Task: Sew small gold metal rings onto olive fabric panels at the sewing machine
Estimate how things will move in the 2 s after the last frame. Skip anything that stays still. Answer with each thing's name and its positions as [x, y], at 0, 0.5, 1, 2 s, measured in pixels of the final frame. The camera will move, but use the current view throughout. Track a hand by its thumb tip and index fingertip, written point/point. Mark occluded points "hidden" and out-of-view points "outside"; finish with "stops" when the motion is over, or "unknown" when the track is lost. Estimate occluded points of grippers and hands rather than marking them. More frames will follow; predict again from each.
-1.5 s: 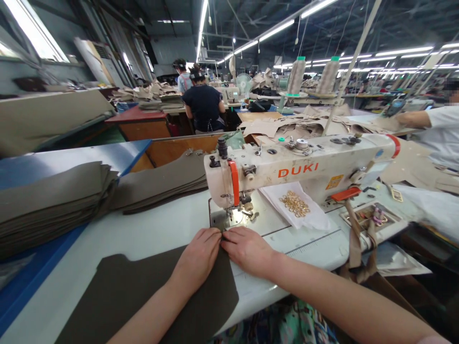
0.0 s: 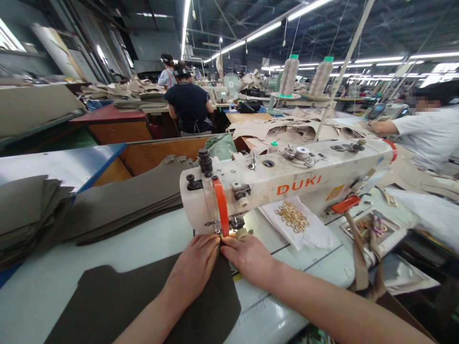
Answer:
olive fabric panel: [147, 302] [144, 314] [133, 325] [139, 309]
left hand: [216, 246]/[224, 242] [215, 246]/[224, 243] [214, 254]/[220, 242] [210, 259]/[222, 245]
right hand: [223, 255]/[224, 256] [224, 256]/[223, 254] [224, 265]/[222, 264] [222, 264]/[224, 263]

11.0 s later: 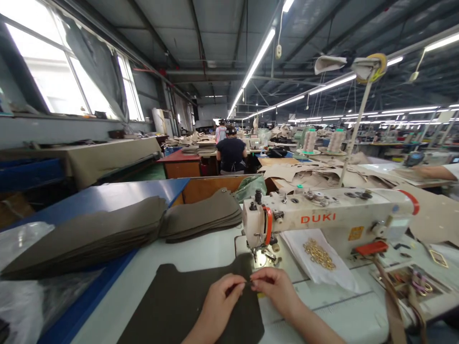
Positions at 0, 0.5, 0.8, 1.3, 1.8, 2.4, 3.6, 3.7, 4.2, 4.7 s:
small gold metal ring: [250, 282] [250, 279] [250, 281] [246, 281] [244, 280] [241, 291] [246, 286] [246, 287] [247, 288] [251, 288]
left hand: [242, 285]/[248, 288] [242, 283]/[246, 287] [243, 285]/[247, 291] [243, 282]/[245, 290] [239, 273]/[242, 280] [243, 291]/[235, 295] [247, 289]/[248, 293] [245, 288]/[246, 295] [245, 288]/[245, 300] [247, 289]/[249, 291]
right hand: [251, 284]/[249, 281] [252, 282]/[250, 281] [252, 284]/[250, 282] [249, 281]/[246, 277] [246, 279]/[246, 281] [243, 289]/[246, 290] [250, 290]/[248, 295] [249, 290]/[248, 295] [250, 289]/[245, 291] [257, 291]/[254, 296]

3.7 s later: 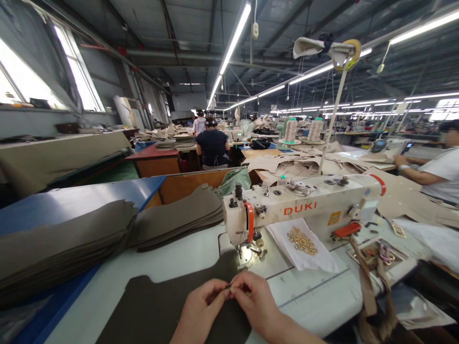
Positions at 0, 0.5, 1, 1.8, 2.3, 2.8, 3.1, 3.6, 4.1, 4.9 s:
olive fabric panel: [170, 308] [170, 308] [170, 308] [169, 337] [168, 343] [169, 342] [169, 342] [169, 342] [171, 338] [172, 334]
small olive fabric tab: [229, 286] [231, 286] [237, 288] [235, 279] [236, 279] [239, 280] [238, 280] [241, 285] stops
left hand: [230, 291]/[230, 297] [229, 291]/[230, 303] [232, 290]/[234, 292] [229, 299]/[230, 278] [233, 281]/[237, 289] [234, 281]/[237, 288] [235, 281]/[238, 287] [236, 281]/[238, 288] [235, 281]/[237, 289] [237, 280]/[240, 285]
right hand: [234, 291]/[232, 297] [234, 290]/[230, 293] [243, 290]/[239, 296] [238, 281]/[237, 286] [237, 280]/[237, 288] [246, 281]/[241, 283] [245, 284]/[243, 286] [254, 302]/[248, 299] [244, 308]/[243, 305] [243, 311]/[241, 312]

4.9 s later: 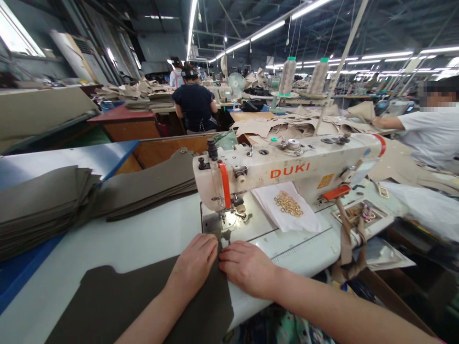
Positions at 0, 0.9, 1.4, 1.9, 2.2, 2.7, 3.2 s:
olive fabric panel: [141, 302] [141, 302] [141, 306] [146, 297] [156, 274] [160, 264] [161, 264]
small olive fabric tab: [219, 251] [219, 251] [219, 246] [221, 239] [224, 228] [223, 221] [223, 220]
left hand: [216, 245]/[220, 249] [217, 245]/[220, 252] [216, 245]/[219, 251] [217, 240]/[222, 245] [221, 226]/[225, 230] [219, 220]/[223, 224] [219, 218]/[223, 223]
right hand: [222, 272]/[221, 272] [222, 270]/[221, 272] [223, 265]/[219, 259] [224, 255]/[223, 253] [226, 241]/[228, 241] [226, 234]/[226, 233] [226, 232]/[226, 233]

